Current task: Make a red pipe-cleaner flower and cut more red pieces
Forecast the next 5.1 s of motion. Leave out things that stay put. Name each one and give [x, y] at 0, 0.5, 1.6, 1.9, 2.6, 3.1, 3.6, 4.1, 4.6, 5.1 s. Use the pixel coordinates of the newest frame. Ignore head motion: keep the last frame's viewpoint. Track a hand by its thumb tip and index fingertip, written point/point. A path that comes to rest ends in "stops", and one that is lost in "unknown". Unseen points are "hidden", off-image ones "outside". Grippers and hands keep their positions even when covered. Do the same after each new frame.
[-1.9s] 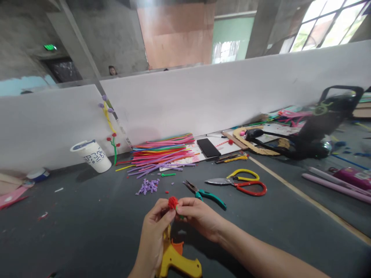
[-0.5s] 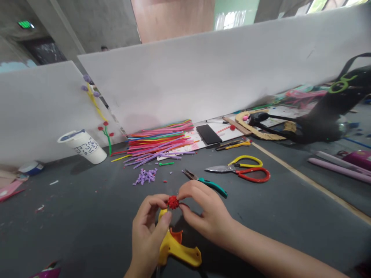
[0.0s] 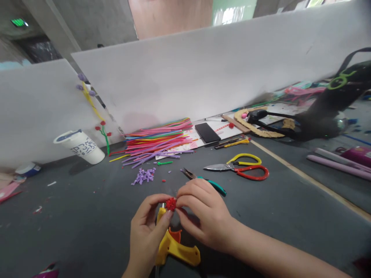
right hand: [181, 208]/[176, 210] [184, 208]/[178, 212] [180, 208]/[176, 210] [179, 205]/[175, 204] [177, 209]/[171, 207] [176, 207]/[171, 205] [182, 198]/[176, 202] [183, 197]/[181, 203] [182, 199]/[179, 202] [181, 201]/[176, 206]

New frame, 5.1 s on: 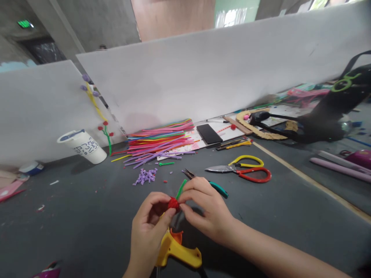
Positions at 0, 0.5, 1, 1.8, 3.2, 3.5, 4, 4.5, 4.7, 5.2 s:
red pipe-cleaner flower with green stem: [173, 203] [174, 206] [173, 204] [172, 205] [173, 206] [176, 206] [174, 203] [173, 204] [171, 204] [151, 190]
teal-handled needle-nose pliers: [209, 183] [209, 183] [209, 183] [209, 183] [209, 183] [209, 183] [209, 183] [209, 183] [209, 183] [198, 185]
left hand: [173, 208]/[171, 204] [172, 214]/[172, 208] [173, 210]/[169, 201] [171, 212]/[172, 206] [169, 215]/[171, 209] [173, 212]/[169, 203] [172, 210]/[173, 204] [170, 213]/[170, 207] [170, 211]/[167, 201] [154, 192]/[151, 186]
right hand: [183, 202]/[178, 207] [182, 203]/[179, 206] [182, 204]/[178, 207] [180, 206]/[176, 208] [180, 208]/[177, 211] [184, 199]/[182, 207] [181, 202]/[177, 203] [181, 205]/[176, 205] [181, 204]/[176, 205] [195, 188]/[196, 182]

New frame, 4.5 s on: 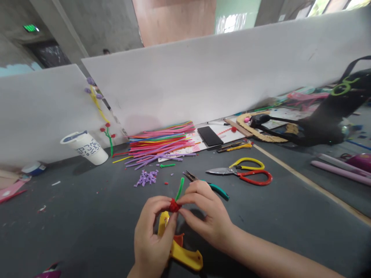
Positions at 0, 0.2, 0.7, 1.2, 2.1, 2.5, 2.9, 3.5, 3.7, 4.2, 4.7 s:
red pipe-cleaner flower with green stem: [174, 205] [173, 206] [153, 191] [158, 193] [157, 197] [157, 197] [157, 198] [156, 198] [156, 198] [157, 199] [154, 198]
teal-handled needle-nose pliers: [208, 185] [208, 185] [200, 187] [198, 182] [190, 197] [187, 203] [186, 206] [186, 206] [186, 206] [188, 205] [185, 202]
left hand: [172, 214]/[172, 209] [171, 212]/[169, 203] [156, 193]/[153, 187] [158, 196]/[155, 188] [155, 199]/[155, 195] [154, 199]/[155, 195] [155, 199]/[155, 195] [155, 199]/[155, 195] [154, 199]/[154, 195] [155, 199]/[155, 195] [152, 198]/[152, 193]
right hand: [183, 207]/[178, 206] [182, 205]/[178, 206] [197, 190]/[197, 184] [199, 182]/[197, 186] [200, 211]/[200, 206] [199, 216]/[198, 218] [196, 218]/[199, 223] [199, 219]/[201, 223] [200, 218]/[201, 222] [201, 217]/[200, 220] [198, 213]/[195, 212]

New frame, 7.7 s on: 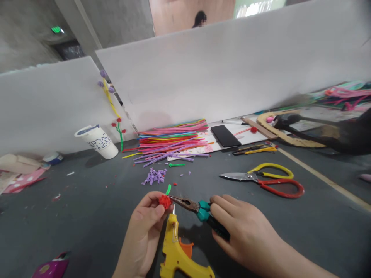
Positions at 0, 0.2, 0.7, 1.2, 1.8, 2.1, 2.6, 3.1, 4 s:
right hand: [217, 223]/[214, 224] [218, 223]/[216, 225] [217, 226]/[216, 230] [217, 223]/[216, 228] [216, 227]/[217, 231] [217, 228]/[218, 232] [217, 227]/[216, 231] [217, 226]/[217, 231] [216, 224]/[213, 225]

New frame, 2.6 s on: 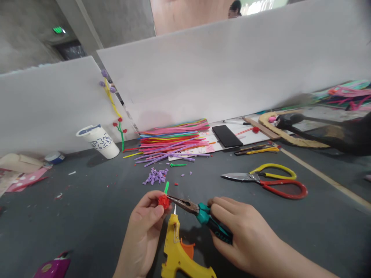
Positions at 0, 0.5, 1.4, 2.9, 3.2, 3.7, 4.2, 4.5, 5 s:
teal-handled needle-nose pliers: [203, 214] [203, 213] [203, 212] [204, 213] [204, 213] [204, 213] [202, 209] [206, 207] [204, 211]
left hand: [165, 207]/[161, 198] [165, 205]/[162, 197] [168, 208]/[161, 200] [164, 206]/[161, 196] [165, 208]/[162, 197] [168, 209]/[163, 200] [166, 204]/[163, 198] [160, 201]/[159, 193] [161, 203]/[160, 194]
right hand: [219, 228]/[218, 232] [219, 227]/[219, 232] [217, 225]/[214, 226] [219, 227]/[220, 231] [220, 227]/[221, 232] [216, 223]/[215, 226] [215, 219]/[212, 220] [220, 221]/[217, 223] [220, 226]/[217, 227]

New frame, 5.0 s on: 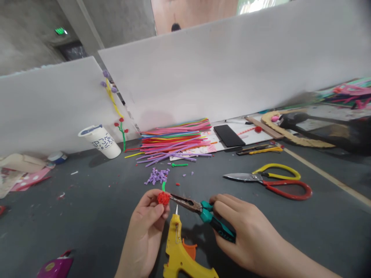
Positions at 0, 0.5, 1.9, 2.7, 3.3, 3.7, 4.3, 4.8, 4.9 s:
left hand: [163, 204]/[161, 194] [166, 207]/[163, 197] [164, 203]/[162, 197] [167, 204]/[165, 194] [171, 204]/[167, 198] [163, 201]/[161, 193] [166, 204]/[161, 195] stops
right hand: [222, 227]/[219, 228] [222, 226]/[222, 231] [225, 222]/[224, 225] [224, 227]/[222, 231] [220, 220]/[217, 221] [223, 223]/[220, 225] [222, 226]/[221, 231] [221, 225]/[220, 229] [221, 225]/[219, 228]

